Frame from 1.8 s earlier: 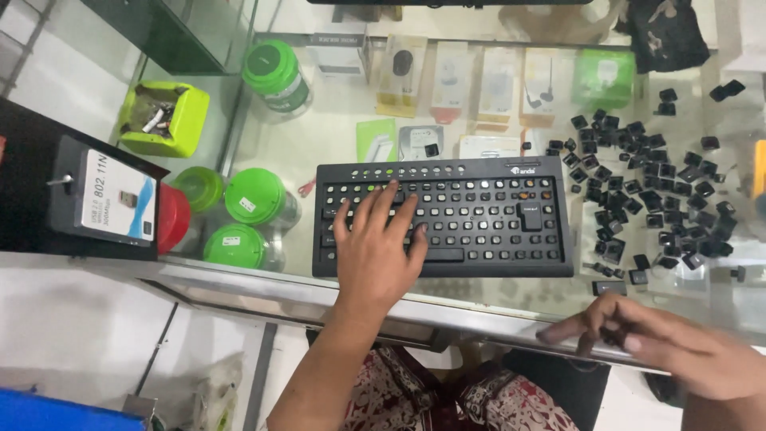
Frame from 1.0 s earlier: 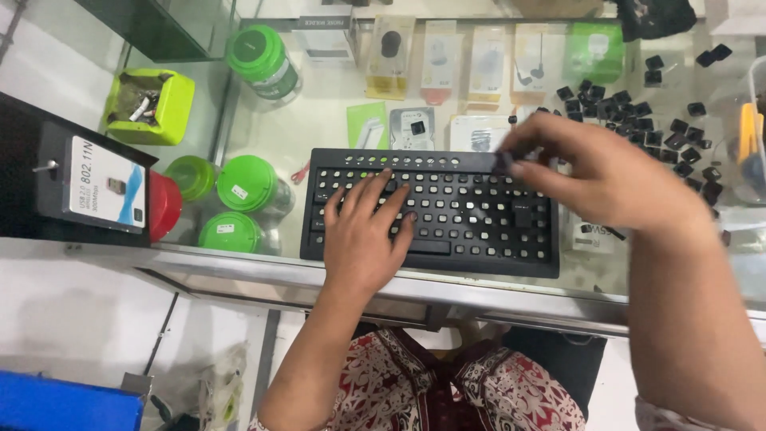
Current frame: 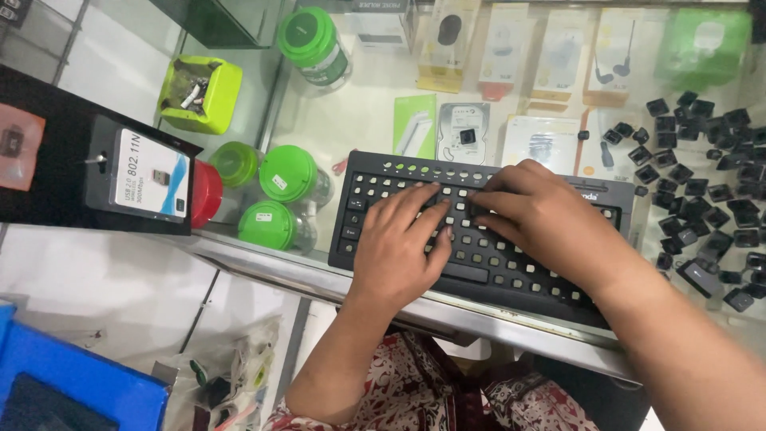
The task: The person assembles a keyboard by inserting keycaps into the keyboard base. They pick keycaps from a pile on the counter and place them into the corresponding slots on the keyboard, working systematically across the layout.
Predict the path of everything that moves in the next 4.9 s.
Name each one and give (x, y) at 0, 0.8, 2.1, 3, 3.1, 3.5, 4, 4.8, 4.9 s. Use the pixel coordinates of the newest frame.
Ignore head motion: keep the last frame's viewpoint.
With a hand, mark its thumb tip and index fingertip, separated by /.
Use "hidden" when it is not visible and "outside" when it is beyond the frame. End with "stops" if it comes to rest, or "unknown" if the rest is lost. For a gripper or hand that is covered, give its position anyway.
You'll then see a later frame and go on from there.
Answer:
black keycap: (474, 206) (476, 210) (478, 205) (481, 207) (479, 208) (479, 208) (483, 206) (540, 232) (540, 232)
left hand: (447, 229)/(449, 203) (447, 245)/(474, 212) (444, 241)/(469, 211) (446, 240)/(474, 207) (443, 240)/(470, 205) (447, 239)/(469, 201) (447, 243)/(476, 207) (405, 227)/(424, 211) (386, 228)/(402, 207)
right hand: (480, 217)/(472, 202) (488, 218)/(477, 205) (485, 218)/(482, 199) (486, 218)/(483, 203) (486, 221)/(482, 203) (488, 221)/(485, 200) (487, 219)/(482, 202) (697, 119)/(687, 98) outside

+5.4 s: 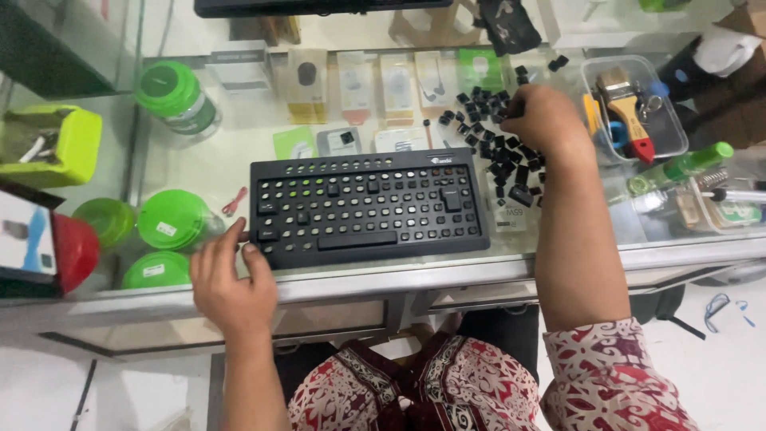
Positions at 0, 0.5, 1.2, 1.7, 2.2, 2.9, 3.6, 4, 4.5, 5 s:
black keycap: hidden (508, 77) (288, 179) (272, 201) stops
left hand: (242, 246)/(243, 224) (246, 246)/(235, 221) (252, 245)/(237, 221) (256, 245)/(240, 222) (250, 243)/(237, 220) (251, 231)/(262, 202) (247, 232)/(257, 200) (249, 232)/(262, 199) stops
right hand: (504, 130)/(508, 121) (502, 88)/(513, 74) (290, 182)/(272, 176) (274, 204)/(264, 201) (275, 208)/(271, 202) (277, 202)/(266, 197) (273, 205)/(267, 194) (275, 202)/(273, 193) stops

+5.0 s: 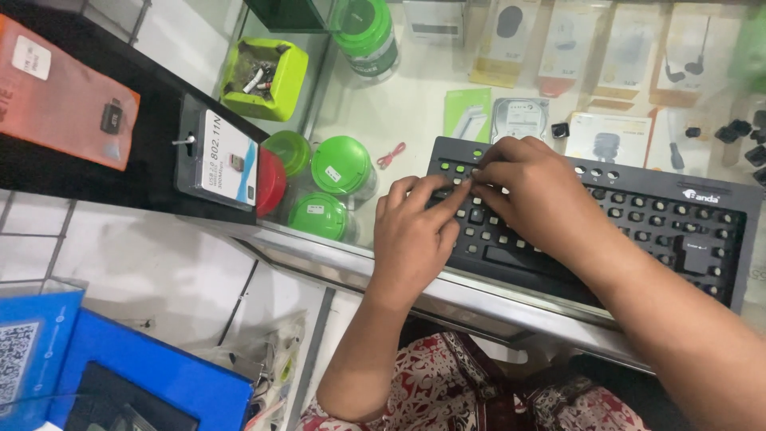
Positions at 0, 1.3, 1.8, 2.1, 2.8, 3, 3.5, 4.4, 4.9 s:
black keycap: (472, 180) (485, 164) (485, 164) (485, 164) (485, 164) (485, 164) (485, 164) hidden hidden
black keycap: hidden hidden outside (756, 108) (542, 124) (535, 129) (535, 132) (547, 121) (537, 142)
left hand: (445, 214)/(468, 187) (454, 185)/(461, 157) (437, 193)/(449, 161) (466, 194)/(463, 153) (462, 185)/(457, 140) (461, 183)/(457, 139) (467, 174)/(468, 140) (503, 188)/(514, 151) (512, 188)/(527, 153)
right hand: (481, 189)/(477, 181) outside outside unknown

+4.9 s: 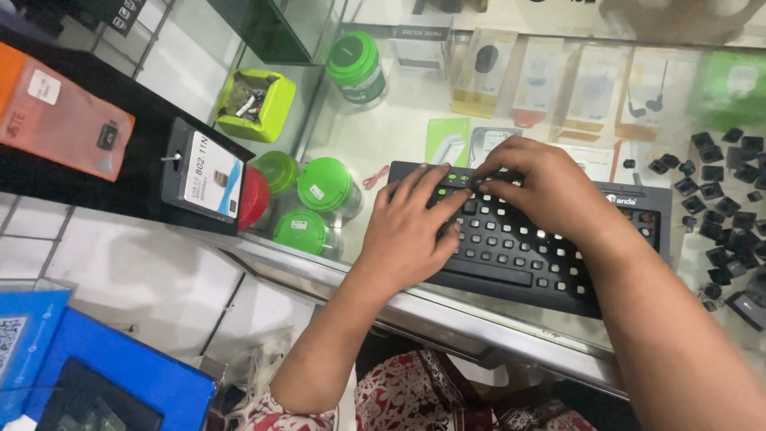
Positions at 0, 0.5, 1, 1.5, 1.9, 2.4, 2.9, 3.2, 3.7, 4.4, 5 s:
left hand: (452, 226)/(465, 194) (437, 223)/(465, 196) (431, 219)/(456, 184) (432, 222)/(463, 193) (432, 223)/(467, 193) (433, 224)/(465, 192) (432, 224)/(465, 190) (432, 224)/(465, 191) (433, 224)/(469, 195) (435, 224)/(468, 201) (402, 183)/(418, 151)
right hand: (487, 188)/(477, 173) (482, 196)/(475, 187) (480, 198)/(477, 190) (478, 197)/(480, 193) (479, 195)/(478, 192) (483, 195)/(477, 188) (481, 197)/(477, 187) (482, 202)/(480, 189) (481, 203)/(480, 188) (481, 203)/(481, 189) (494, 173)/(488, 160)

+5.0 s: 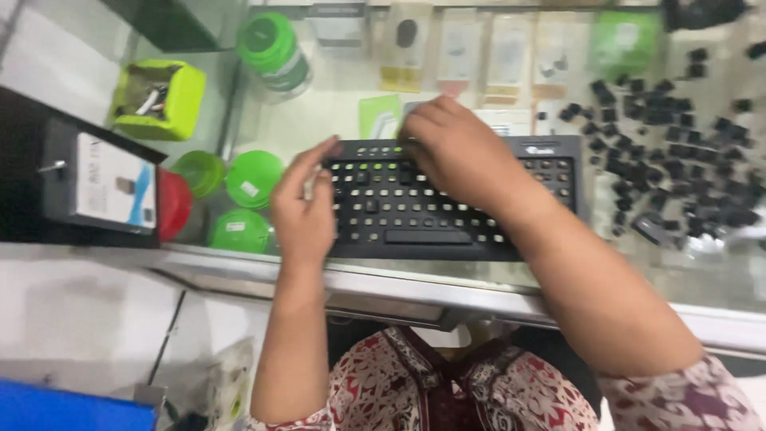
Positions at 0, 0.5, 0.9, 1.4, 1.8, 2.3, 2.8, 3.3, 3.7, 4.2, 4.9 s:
black keycap: (407, 158) (414, 144) stops
black keycap: hidden hidden (600, 88) (441, 142) (430, 131) (432, 130) (432, 131) (434, 130) (433, 132) (447, 135) (447, 135)
left hand: (323, 174)/(333, 138) (303, 200)/(312, 188) (308, 201)/(316, 187) (308, 201)/(318, 188) (315, 200)/(324, 185) (338, 195)/(339, 188) (381, 169)/(388, 151) (410, 152)/(427, 143) (413, 160)/(431, 151) (400, 144)/(417, 133) (386, 127)/(402, 119)
right hand: (410, 150)/(403, 138) (622, 78)/(603, 73) (599, 95)/(597, 81) (457, 143)/(442, 129) (444, 146)/(434, 134) (448, 150)/(442, 142) (444, 145)/(438, 139) (443, 146)/(438, 139) (442, 148)/(439, 142) (482, 113)/(472, 111) (583, 38)/(573, 30)

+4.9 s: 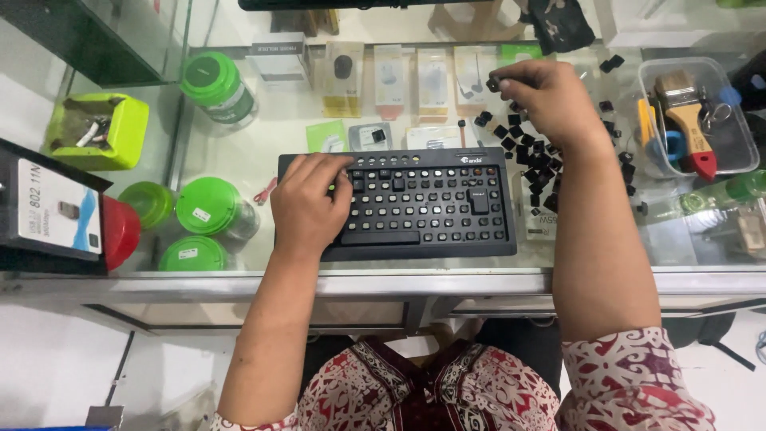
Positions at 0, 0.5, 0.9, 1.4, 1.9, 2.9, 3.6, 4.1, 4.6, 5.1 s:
black keycap: (494, 84) (452, 139) (397, 183) (468, 166) (522, 262) (516, 256) stops
black keycap: hidden hidden hidden hidden hidden (575, 242) (531, 253) stops
black keycap: hidden hidden hidden hidden hidden hidden (609, 229) (600, 237) (581, 234) (486, 143)
left hand: (336, 170)/(351, 162) (335, 174)/(352, 157) (385, 192)/(391, 173) (380, 234)/(374, 189) (254, 280)/(252, 261) (258, 275)/(260, 259) (259, 272)/(260, 255) (261, 272)/(265, 256) (265, 276)/(266, 259) (273, 273)/(271, 249)
right hand: (503, 85)/(495, 77) (453, 134)/(437, 132) (400, 179)/(383, 156) (484, 184)/(478, 168) (528, 267)/(525, 259) (567, 251)/(577, 243) (603, 236)/(611, 217) (590, 245)/(598, 231) (590, 243)/(582, 217) (495, 158)/(508, 131)

